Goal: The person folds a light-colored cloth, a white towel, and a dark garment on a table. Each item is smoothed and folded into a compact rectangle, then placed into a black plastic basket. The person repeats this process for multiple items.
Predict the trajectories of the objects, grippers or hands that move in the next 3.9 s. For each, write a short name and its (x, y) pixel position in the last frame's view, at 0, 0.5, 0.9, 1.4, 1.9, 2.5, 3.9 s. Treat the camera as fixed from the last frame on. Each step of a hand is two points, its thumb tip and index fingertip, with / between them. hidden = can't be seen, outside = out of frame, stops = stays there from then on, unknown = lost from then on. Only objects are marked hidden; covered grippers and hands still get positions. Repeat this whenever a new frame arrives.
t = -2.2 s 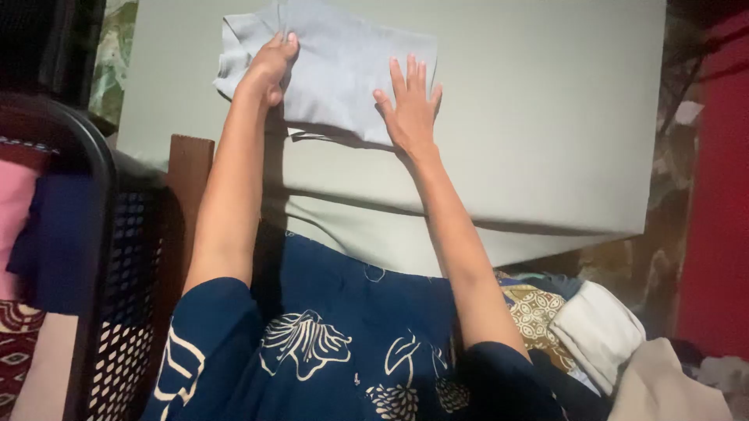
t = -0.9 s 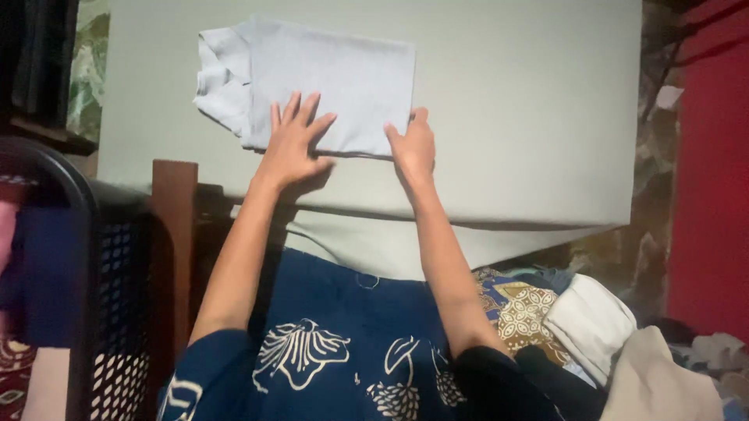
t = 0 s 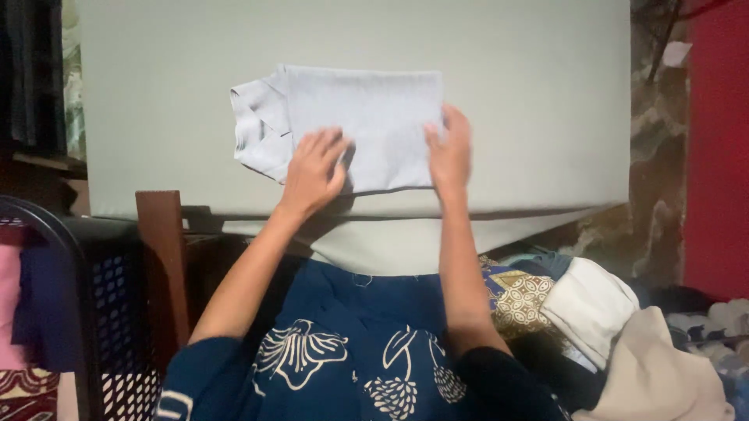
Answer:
light blue-grey cloth: (345, 129) (352, 127) (351, 127) (349, 130) (348, 122) (344, 122) (288, 116)
left hand: (340, 165)/(350, 141) (358, 117)/(345, 87) (310, 103)/(282, 80) (298, 72)/(287, 68) (295, 59)/(287, 60) (359, 129)/(347, 99) (275, 120)/(276, 115)
right hand: (428, 126)/(446, 108) (413, 86)/(417, 64) (419, 79)/(431, 73) (430, 69)/(440, 71) (433, 62)/(439, 65) (370, 128)/(380, 99) (283, 139)/(275, 118)

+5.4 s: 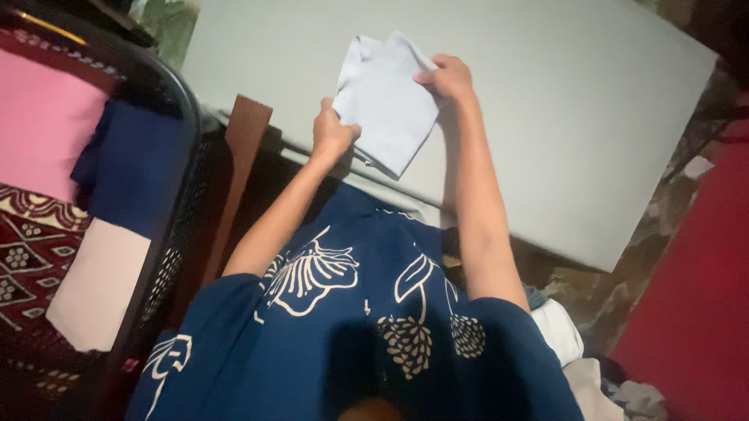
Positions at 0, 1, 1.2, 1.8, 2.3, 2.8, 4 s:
light blue-grey cloth: (386, 103) (135, 58) (53, 118) (2, 135) (20, 117) (56, 96) (56, 96)
left hand: (356, 130)/(337, 114) (6, 136)/outside outside outside outside (145, 172)/(151, 166) (406, 243)/(402, 236)

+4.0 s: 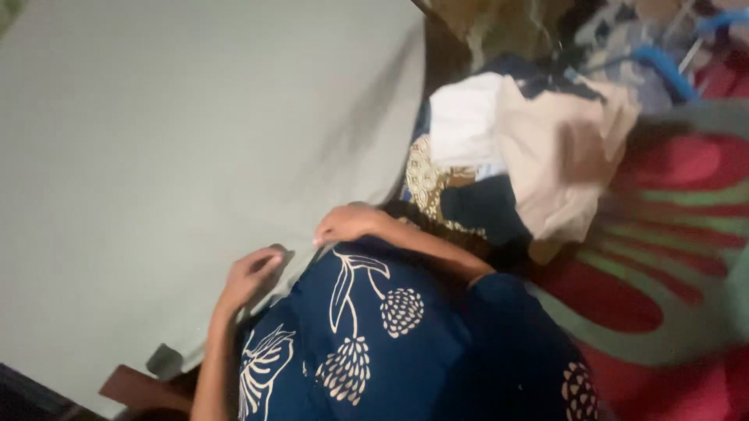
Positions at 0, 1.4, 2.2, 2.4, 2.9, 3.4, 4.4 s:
cream cloth with zigzag edge: (562, 152) (550, 117) (117, 142) (123, 150) (119, 149) (113, 180) (131, 189)
left hand: (290, 265)/(288, 261) (367, 159)/(371, 165) (117, 226)/(109, 224) (147, 228)/(125, 227) (123, 203)/(119, 202) (132, 275)/(125, 268) (182, 249)/(187, 245)
right hand: (318, 242)/(316, 245) (618, 97)/(609, 99) (280, 177)/(279, 170) (259, 161)/(254, 145) (223, 160)/(209, 125) (178, 124)/(171, 104) (219, 225)/(210, 214)

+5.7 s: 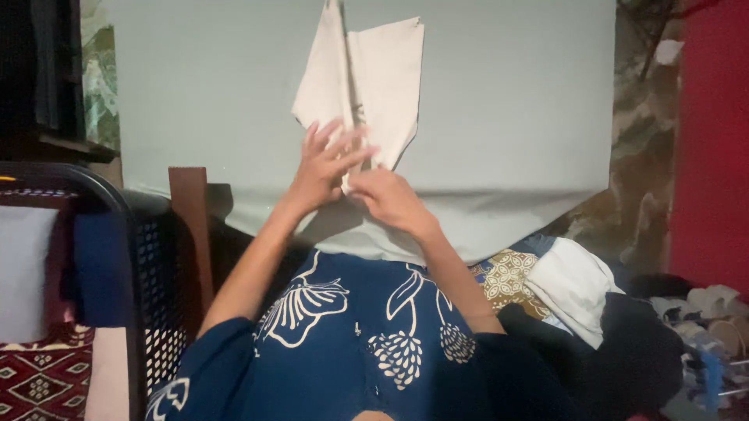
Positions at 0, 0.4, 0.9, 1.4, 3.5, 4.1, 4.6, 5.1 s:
cream cloth with zigzag edge: (360, 96) (416, 163) (420, 154) (437, 2) hidden (368, 80) (378, 84) (381, 92)
left hand: (351, 177)/(375, 152) (316, 165)/(321, 159) (276, 41)/(289, 34) (269, 7)/(271, 6) outside (257, 130)/(245, 122) (251, 146)/(247, 148) (257, 169)/(252, 169)
right hand: (355, 193)/(351, 184) (570, 265)/(556, 277) unknown

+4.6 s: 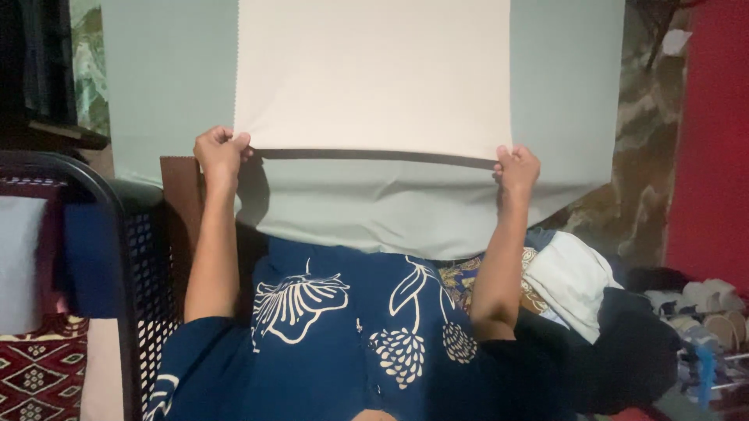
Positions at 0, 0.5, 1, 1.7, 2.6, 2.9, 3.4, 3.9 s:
cream cloth with zigzag edge: (374, 72) (378, 80) (384, 87) (388, 50) stops
left hand: (244, 135)/(240, 136) (251, 159)/(246, 159) (251, 163)/(232, 151) (324, 127)/(313, 95) (282, 58)/(269, 28) (284, 57)/(272, 26) (282, 60)/(262, 23) (372, 8)/outside
right hand: (501, 147)/(502, 150) (493, 161)/(494, 164) (491, 166)/(506, 168) (450, 127)/(470, 99) (465, 124)/(484, 99) (299, 115)/(299, 76) (464, 41)/(486, 13) (466, 38)/(487, 11)

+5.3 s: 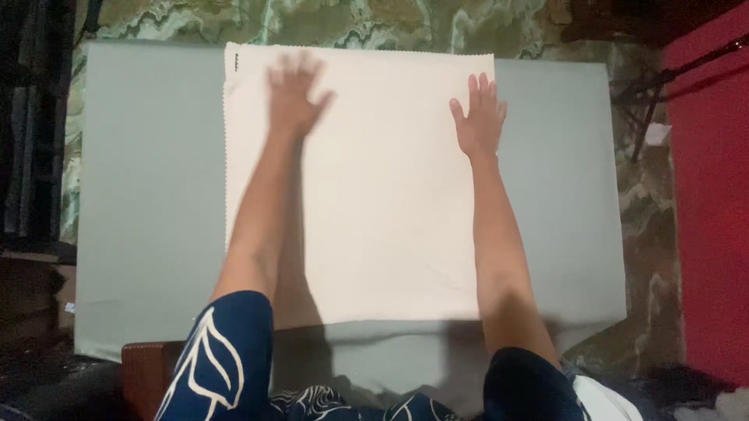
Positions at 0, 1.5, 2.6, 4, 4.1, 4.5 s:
left hand: (332, 93)/(321, 60) (274, 71)/(258, 46) (292, 85)/(279, 57) (298, 196)/(274, 169) (300, 194)/(278, 167) (370, 272)/(362, 240)
right hand: (456, 101)/(472, 77) (320, 138)/(321, 99) (454, 125)/(478, 100) (456, 192)/(481, 170) (480, 195)/(504, 173) (368, 267)/(378, 237)

